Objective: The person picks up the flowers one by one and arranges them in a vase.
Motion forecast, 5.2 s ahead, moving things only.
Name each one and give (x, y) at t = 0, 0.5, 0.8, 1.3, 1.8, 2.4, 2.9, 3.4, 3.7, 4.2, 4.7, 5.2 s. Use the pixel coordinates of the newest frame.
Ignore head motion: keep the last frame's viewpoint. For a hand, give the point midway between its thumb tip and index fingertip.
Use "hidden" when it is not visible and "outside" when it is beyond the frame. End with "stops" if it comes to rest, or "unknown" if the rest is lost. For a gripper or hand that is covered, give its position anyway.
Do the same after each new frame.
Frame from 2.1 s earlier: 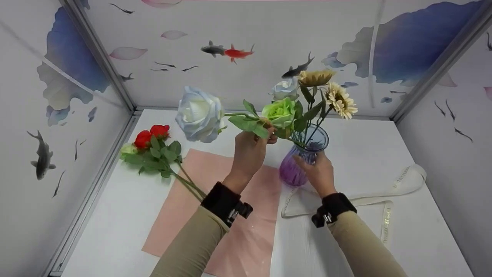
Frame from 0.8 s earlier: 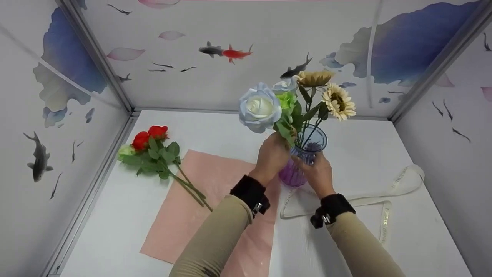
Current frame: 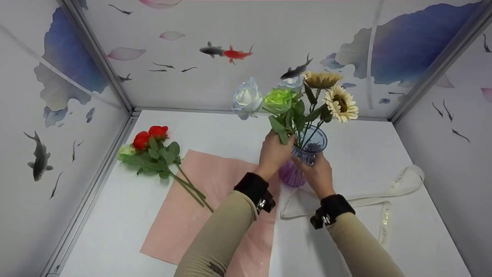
pale blue rose: (248, 99) (281, 71) (278, 72) (284, 76) (273, 117) stops
red rose: (158, 133) (158, 133) (158, 133) (158, 133) (158, 133) (158, 133) (158, 133) (158, 133) (158, 133) (158, 133) (162, 131) (187, 127)
left hand: (294, 132) (296, 130) (296, 133) (296, 135) (286, 143) (241, 150) (202, 159) (188, 165) (189, 166) (191, 175) (189, 169) (189, 167)

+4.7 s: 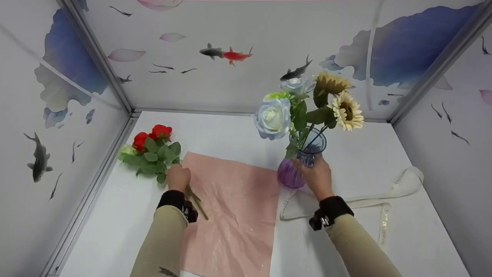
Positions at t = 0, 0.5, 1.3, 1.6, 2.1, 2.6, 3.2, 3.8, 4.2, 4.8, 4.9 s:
red rose: (161, 132) (186, 128) (211, 105) (200, 90) (167, 100) (163, 112) (164, 134) (177, 133) (194, 136) (210, 116) (215, 112)
left hand: (188, 170) (189, 168) (209, 156) (217, 147) (231, 143) (250, 149) (265, 144) (269, 140) (274, 140) (276, 131) (278, 130)

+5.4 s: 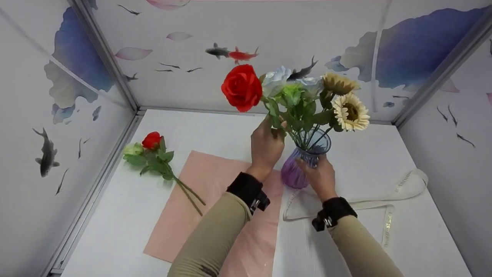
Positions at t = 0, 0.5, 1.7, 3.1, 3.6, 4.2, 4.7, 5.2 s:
red rose: (242, 88) (259, 74) (282, 73) (290, 85) stops
left hand: (288, 121) (295, 121) (299, 129) (277, 137) (243, 144) (208, 152) (182, 163) (182, 176)

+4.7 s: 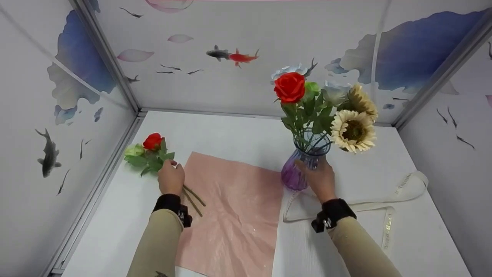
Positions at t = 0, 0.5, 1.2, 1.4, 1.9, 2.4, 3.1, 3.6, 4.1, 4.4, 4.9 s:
red rose: (153, 142) (152, 142) (151, 142) (148, 143) (152, 130) (163, 115) (175, 91) (180, 86) (174, 96) (183, 93) (204, 94)
left hand: (182, 165) (182, 177) (184, 183) (183, 184) (187, 172) (195, 158) (217, 143) (240, 136) (255, 131) (264, 130) (277, 130)

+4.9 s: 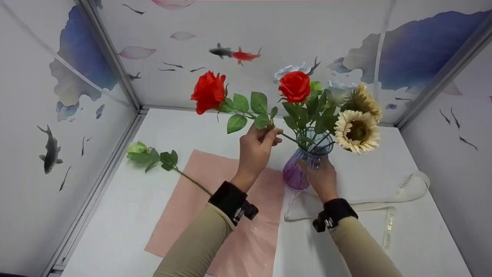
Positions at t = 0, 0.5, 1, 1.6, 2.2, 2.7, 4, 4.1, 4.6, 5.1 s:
red rose: (208, 92) (239, 93) (252, 105) (273, 112) (266, 116) (265, 108) (273, 123) stops
left hand: (281, 130) (294, 135) (299, 140) (304, 142) (300, 139) (297, 137) (256, 147) (251, 146) (225, 152) (199, 158)

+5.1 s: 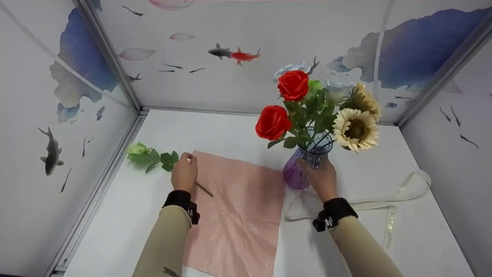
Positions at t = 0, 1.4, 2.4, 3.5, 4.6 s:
light green rose: (137, 151) (132, 158) (138, 135) (157, 101) (195, 122)
left hand: (199, 158) (175, 180) (183, 161) (208, 143) (247, 158)

